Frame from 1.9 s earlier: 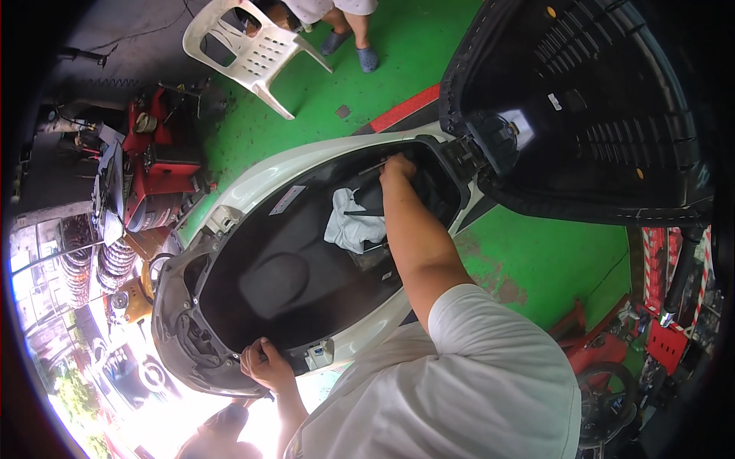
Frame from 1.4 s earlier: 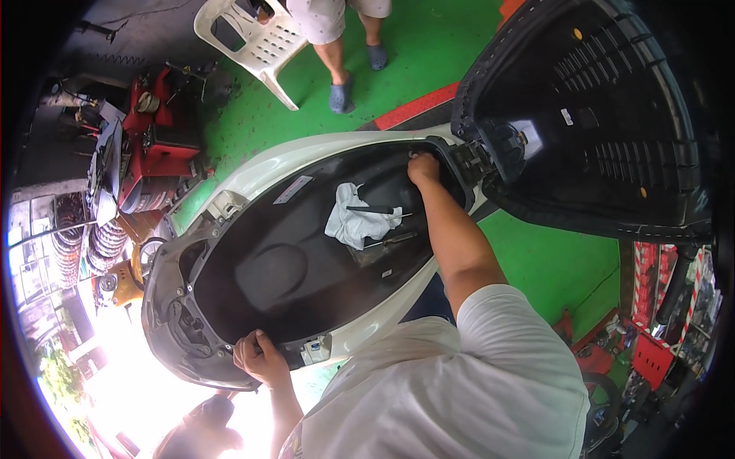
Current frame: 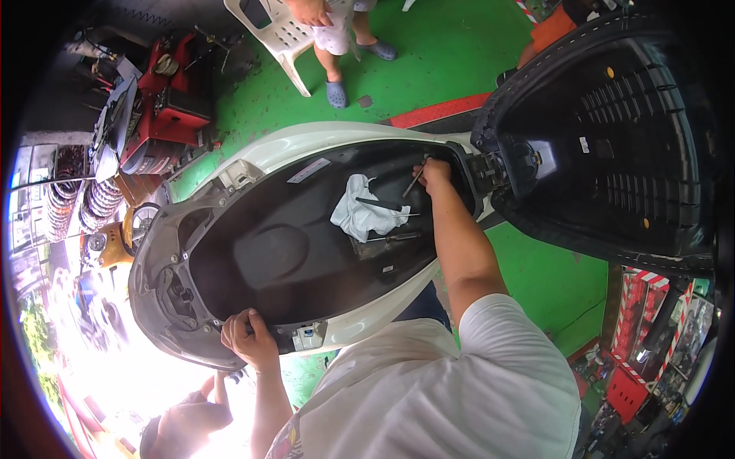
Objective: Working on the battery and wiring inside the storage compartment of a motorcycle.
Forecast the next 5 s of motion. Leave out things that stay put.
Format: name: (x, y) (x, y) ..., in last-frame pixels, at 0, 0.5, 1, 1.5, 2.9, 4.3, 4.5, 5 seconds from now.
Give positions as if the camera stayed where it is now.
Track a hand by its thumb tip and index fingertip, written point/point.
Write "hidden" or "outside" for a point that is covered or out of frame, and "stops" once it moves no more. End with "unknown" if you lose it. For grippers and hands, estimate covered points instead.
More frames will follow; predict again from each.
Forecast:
metal socket wrench: (415, 179) (415, 180) (416, 181) (403, 176) (388, 162) (439, 187) (430, 191) (442, 196)
left hand: (252, 313)/(253, 316) (251, 312)/(251, 314) (253, 312)/(251, 314) (251, 312)/(248, 313) (249, 310)/(248, 313) (251, 306)/(251, 306) (334, 257)/(326, 243) (426, 205)/(423, 199)
right hand: (427, 157)/(421, 161) (427, 156)/(427, 158) (426, 157)/(421, 160) (419, 155)/(414, 155) (411, 158)/(410, 157) (434, 156)/(432, 167) (441, 159)/(438, 169) (465, 191)/(463, 197)

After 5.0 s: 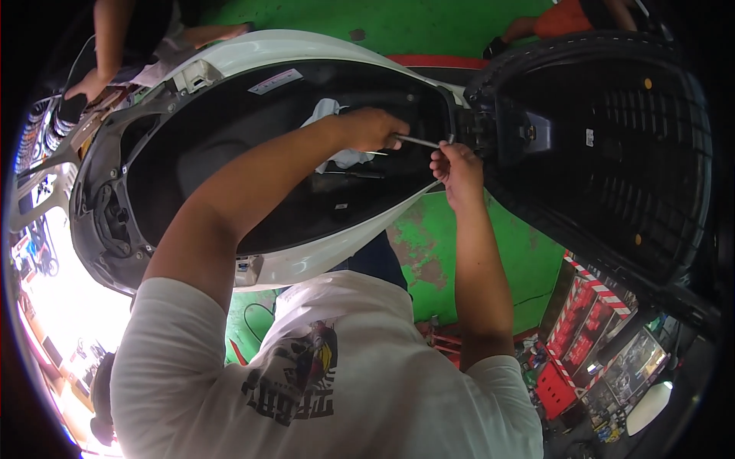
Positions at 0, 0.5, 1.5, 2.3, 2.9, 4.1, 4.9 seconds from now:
metal socket wrench: (418, 141) (430, 164) (434, 162) (431, 159) (427, 161) stops
orange-handled screwdriver: hidden hidden hidden hidden hidden (343, 147) (391, 141)
white cloth rag: (331, 129) (331, 129) (331, 129) (331, 129) (320, 141) stops
left hand: (398, 147)/(396, 140) (410, 170)/(423, 165) (403, 143)/(419, 138) (373, 155)/(374, 152) (294, 123)/(293, 123) (369, 156)/(374, 146) (410, 162)/(405, 156)
right hand: (445, 142)/(442, 148) (435, 173)/(440, 168) (435, 169)/(443, 167) (432, 167)/(441, 166) (434, 164)/(440, 154) (423, 168)/(429, 160) (423, 167)/(430, 161)

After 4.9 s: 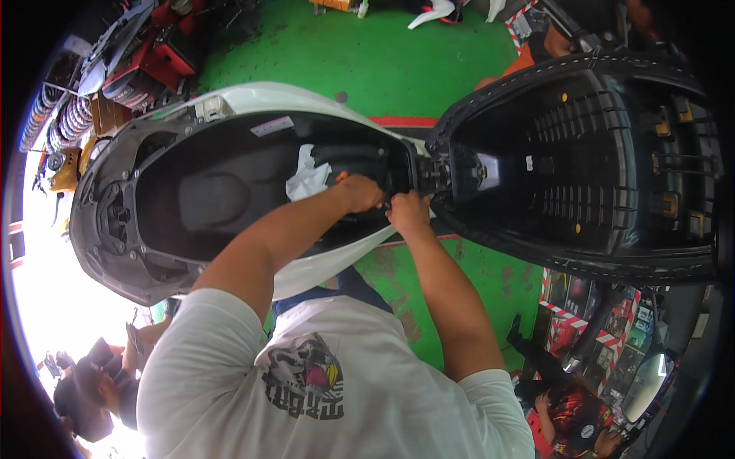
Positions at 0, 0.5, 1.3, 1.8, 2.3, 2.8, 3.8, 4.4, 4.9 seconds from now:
orange-handled screwdriver: (361, 189) (355, 196) (352, 209) (364, 180) (368, 173) (372, 169) (389, 170) (367, 180) (369, 182)
left hand: (377, 207)/(373, 203) (379, 212)/(368, 206) (375, 215)/(365, 212) (375, 194)/(372, 191) (374, 185)/(372, 183) (379, 179)/(376, 178) (391, 182)/(387, 181) (381, 203)/(374, 195) (379, 206)/(377, 199)
right hand: (389, 213)/(396, 208) (386, 212)/(389, 210) (385, 218)/(389, 208) (393, 207)/(394, 201) (396, 199)/(400, 193) (397, 201)/(401, 194) (389, 212)/(403, 202) (387, 214)/(397, 206) (388, 214)/(392, 215)

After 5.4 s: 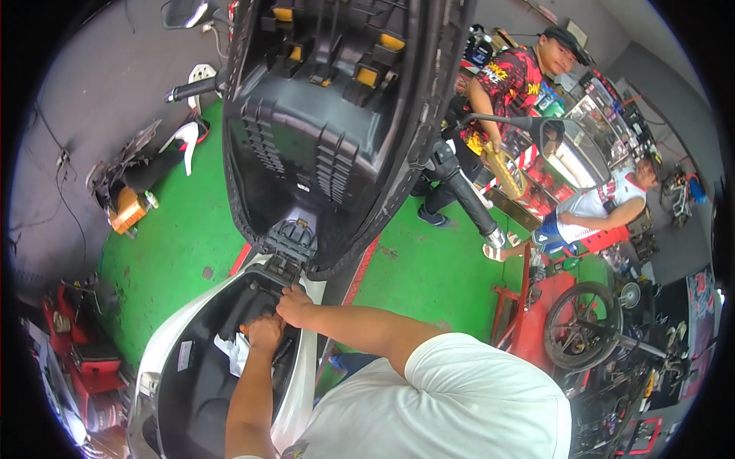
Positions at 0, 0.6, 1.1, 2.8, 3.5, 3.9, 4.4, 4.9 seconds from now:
orange-handled screwdriver: (261, 326) (272, 333) (253, 325) (272, 327) (264, 305) (261, 296) (259, 302) (260, 302)
left hand: (285, 320)/(276, 321) (286, 321)/(281, 327) (274, 321)/(266, 325) (292, 318)/(285, 323) (277, 309)/(276, 309) (271, 301)/(270, 302) stops
right hand: (287, 315)/(289, 314) (292, 321)/(287, 313) (292, 311)/(292, 309) (297, 311)/(295, 305) (298, 305)/(292, 298) (297, 303)/(293, 295) (295, 305)/(292, 296) (297, 312)/(292, 300)

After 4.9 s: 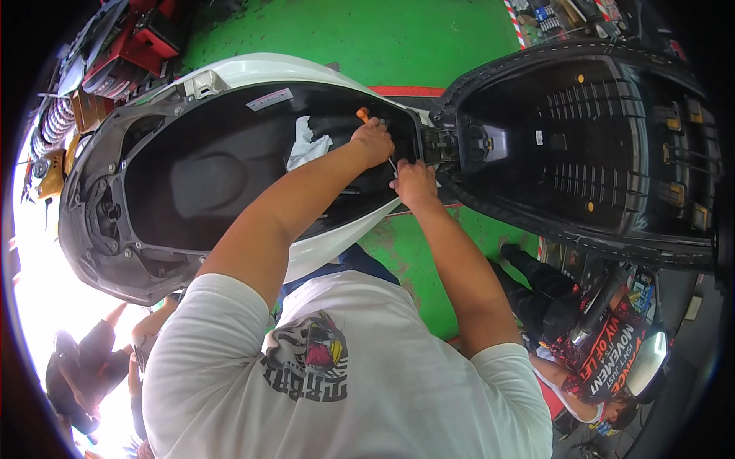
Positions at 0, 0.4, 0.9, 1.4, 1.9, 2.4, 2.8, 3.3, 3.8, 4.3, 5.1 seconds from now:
orange-handled screwdriver: (378, 140) (373, 149) (364, 176) (321, 161) (308, 143) hidden hidden hidden hidden hidden hidden
left hand: (381, 153)/(379, 150) (376, 174)/(370, 169) (375, 178)/(364, 174) (323, 161)/(317, 156) (303, 147)/(300, 141) (372, 181)/(368, 168) (366, 164)/(357, 156) (386, 170)/(375, 155) (375, 151)/(366, 154) (385, 133)/(377, 138) (420, 133)/(410, 130)
right hand: (394, 184)/(401, 171) (384, 184)/(386, 180) (381, 176)/(384, 174) (380, 182)/(381, 173) (376, 178)/(377, 173) (376, 173)/(374, 171) (378, 178)/(377, 173) (410, 277)/(411, 271) (387, 339)/(385, 339) (389, 339)/(385, 339) (392, 332)/(390, 333)

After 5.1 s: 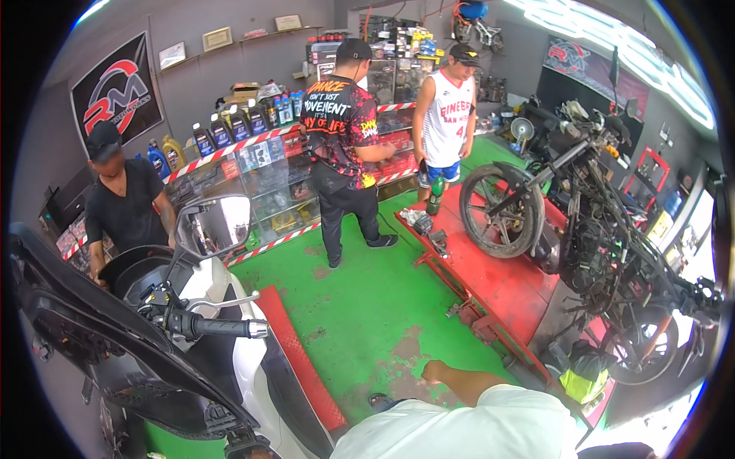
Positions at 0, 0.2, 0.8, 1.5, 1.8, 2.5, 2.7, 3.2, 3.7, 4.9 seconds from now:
left hand: (244, 428)/(246, 433) (245, 414)/(246, 419) (255, 402)/(253, 404) (258, 452)/(253, 452) (274, 458)/outside (267, 450)/(273, 458) (269, 452)/outside (279, 436)/(288, 440) (280, 454)/(275, 452) (274, 450)/(282, 448)
right hand: (426, 379)/(429, 377) (430, 382)/(434, 384) (438, 399)/(444, 398) (436, 388)/(438, 388) (437, 387)/(441, 384) (434, 378)/(435, 376) (436, 377)/(437, 376) (436, 359)/(438, 362) (416, 345)/(419, 344) (404, 370)/(406, 368)

